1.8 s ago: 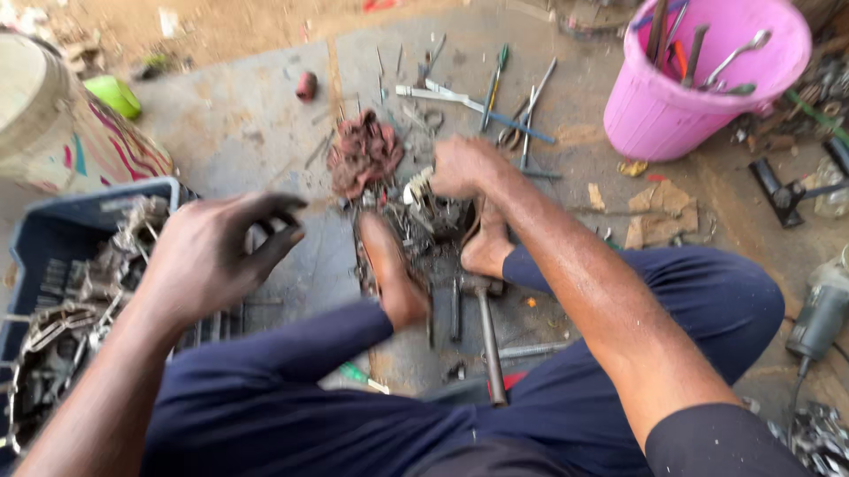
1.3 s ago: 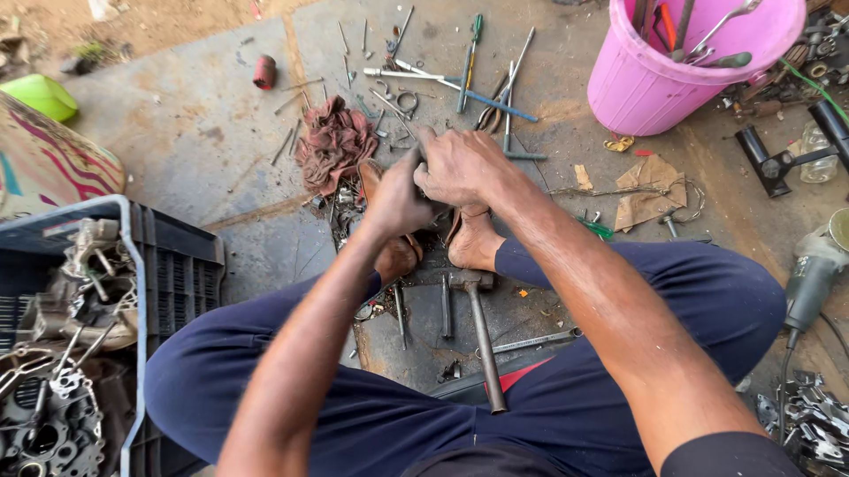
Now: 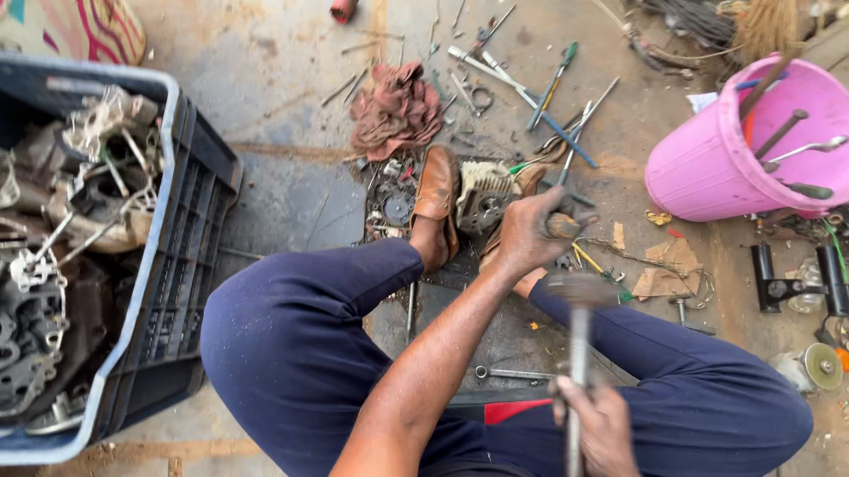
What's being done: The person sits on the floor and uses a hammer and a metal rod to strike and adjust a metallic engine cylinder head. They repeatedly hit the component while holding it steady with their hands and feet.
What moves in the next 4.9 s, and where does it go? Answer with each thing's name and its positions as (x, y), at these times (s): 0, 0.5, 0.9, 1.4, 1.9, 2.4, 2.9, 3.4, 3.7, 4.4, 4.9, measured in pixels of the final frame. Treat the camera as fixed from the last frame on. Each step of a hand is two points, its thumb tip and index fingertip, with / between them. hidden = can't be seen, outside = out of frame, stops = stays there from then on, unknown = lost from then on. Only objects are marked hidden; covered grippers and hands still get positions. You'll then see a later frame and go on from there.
steel sledge hammer: (578, 347) (627, 332) (772, 418) (784, 406) (813, 419) (729, 361) (662, 329) (663, 297) (769, 382) (679, 325) (710, 345)
wooden-handled screwdriver: (547, 223) (549, 234) (552, 232) (556, 237) (555, 237) (549, 238) (536, 218) (536, 218) (548, 232) (548, 231) (544, 240)
left hand: (584, 227)/(561, 216) (587, 245)/(577, 228) (589, 241)/(576, 225) (592, 249)/(581, 232) (595, 247)/(582, 232) (589, 250)/(576, 234) (582, 212)/(553, 210) (571, 226)/(556, 207) (577, 238)/(563, 221) (576, 236)/(566, 205) (575, 253)/(567, 233)
right hand: (561, 380)/(558, 380) (609, 345)/(603, 344) (665, 394)/(658, 362) (643, 387)/(649, 376) (807, 447)/(750, 410) (729, 391)/(693, 378) (675, 363)/(652, 354) (754, 379)/(702, 362) (647, 345)/(648, 336) (610, 337)/(625, 329) (671, 370)/(659, 363)

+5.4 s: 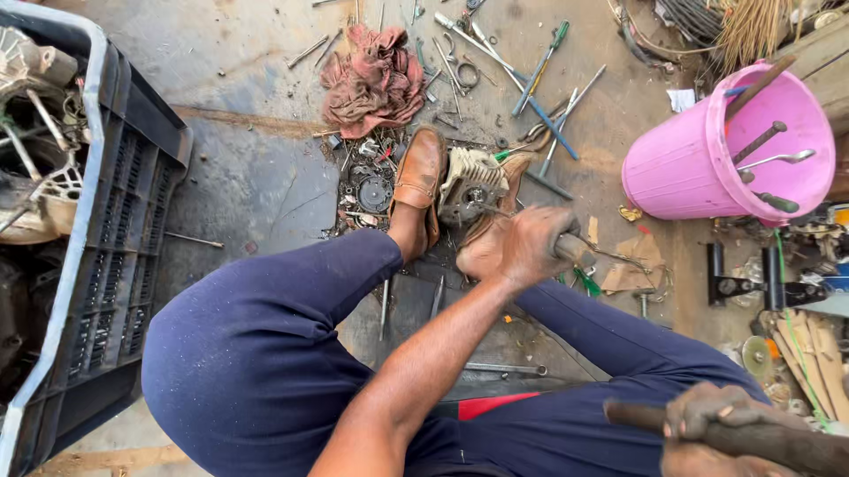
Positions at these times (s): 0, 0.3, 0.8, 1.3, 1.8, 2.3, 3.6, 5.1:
steel sledge hammer: (756, 437) (704, 375) (746, 441) (664, 355) (639, 373) (708, 389) (638, 372) (694, 301)
wooden-handled screwdriver: (544, 236) (549, 230) (542, 233) (539, 234) (538, 263) (538, 243) (532, 265) (582, 217)
left hand: (582, 255)/(570, 232) (571, 253)/(573, 225) (576, 255)/(568, 227) (569, 257)/(568, 228) (567, 271)/(563, 247) (568, 263)/(561, 243) (588, 302)/(581, 275) (387, 270)/(372, 254)
right hand: (597, 361)/(610, 351) (684, 403)/(647, 377) (639, 392)/(616, 376) (632, 412)/(625, 383) (577, 357)/(585, 343) (572, 342)/(574, 339) (652, 397)/(597, 386) (709, 307)/(666, 310)

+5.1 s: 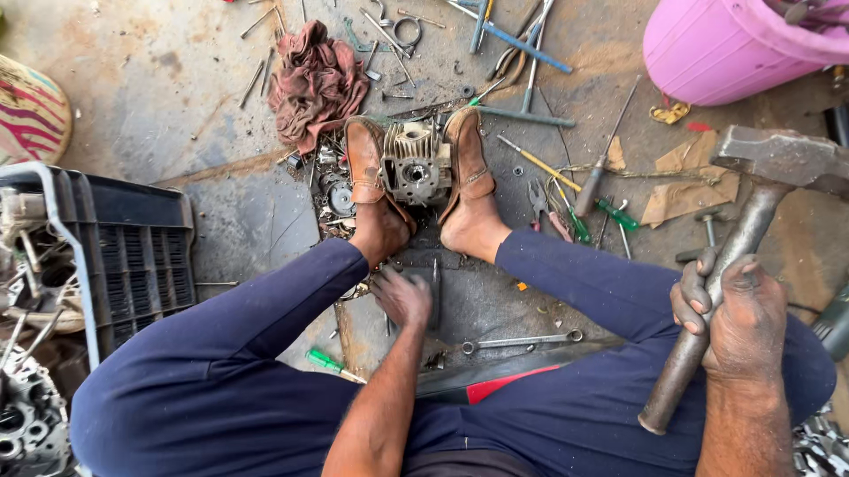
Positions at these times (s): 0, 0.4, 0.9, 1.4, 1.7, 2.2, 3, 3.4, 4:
steel sledge hammer: (736, 252) (740, 266) (732, 272) (718, 283) (720, 283) (725, 283) (716, 280) (711, 275) (666, 276)
thick metal chisel rod: hidden hidden hidden hidden (401, 244) (385, 197) (397, 156) (393, 137) (401, 163)
thin metal rod: (387, 318) (386, 288) (434, 326) stops
left hand: (414, 280)/(393, 269) (386, 304)/(373, 303) (398, 315)/(383, 306) (376, 273)/(371, 257) (392, 269)/(391, 259) (388, 202)/(394, 190) (429, 161)/(421, 159) (424, 116)/(426, 146) (429, 141)/(433, 163)
right hand: (752, 260)/(704, 270) (745, 262)/(704, 277) (732, 260)/(697, 280) (711, 264)/(692, 288) (711, 266)/(689, 290) (714, 270)/(691, 291) (700, 266)/(684, 288) (695, 266)/(679, 289) (640, 287)/(640, 303)

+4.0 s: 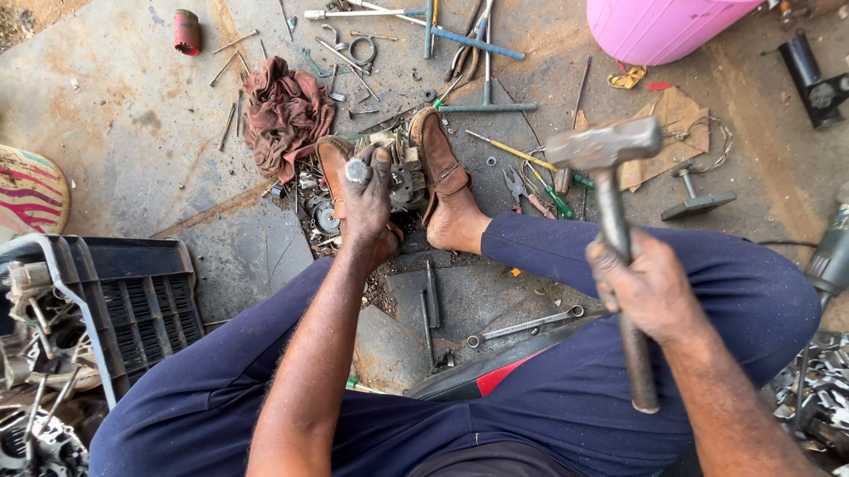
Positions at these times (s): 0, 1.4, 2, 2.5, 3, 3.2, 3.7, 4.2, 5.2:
steel sledge hammer: (614, 232) (570, 229) (584, 235) (609, 258) (611, 264) (602, 260) (572, 270) (575, 280) (559, 294)
thick metal chisel rod: (359, 175) (460, 194) (452, 185) (460, 204) (461, 197) (468, 180) (376, 167) (372, 153) (359, 159)
left hand: (380, 150)/(390, 170) (482, 189)/(461, 187) (469, 182)/(453, 168) (503, 208)/(481, 197) (496, 172)/(480, 191) (483, 168)/(476, 173) (399, 151)/(395, 155) (398, 139)/(390, 154) (378, 161)/(371, 148)
right hand: (593, 247)/(598, 262) (560, 263)/(568, 264) (588, 268)/(589, 282) (609, 290)/(595, 302) (613, 289)/(604, 309) (603, 284)/(597, 304) (573, 291)/(568, 312) (576, 297)/(566, 318) (561, 310)/(552, 328)

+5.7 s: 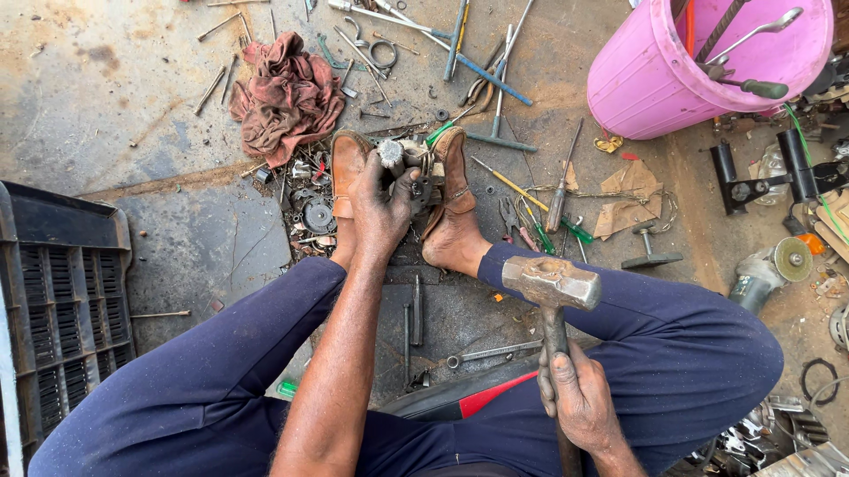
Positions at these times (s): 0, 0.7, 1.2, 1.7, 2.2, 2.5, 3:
steel sledge hammer: (554, 331) (541, 331) (570, 296) (553, 276) (678, 272) (742, 346) (604, 319)
thick metal chisel rod: (393, 160) (419, 166) (463, 206) (467, 212) (467, 204) (470, 206) (481, 219)
left hand: (415, 169)/(404, 153) (438, 169)/(422, 158) (487, 187)/(465, 199) (481, 205)/(467, 203) (482, 199)/(466, 200) (482, 204)/(470, 197) (507, 235)/(500, 213)
right hand: (558, 350)/(538, 364) (547, 350)/(529, 363) (569, 324)/(551, 328) (547, 294)/(540, 307) (542, 289)/(538, 301) (553, 299)/(548, 309) (596, 353)/(582, 343)

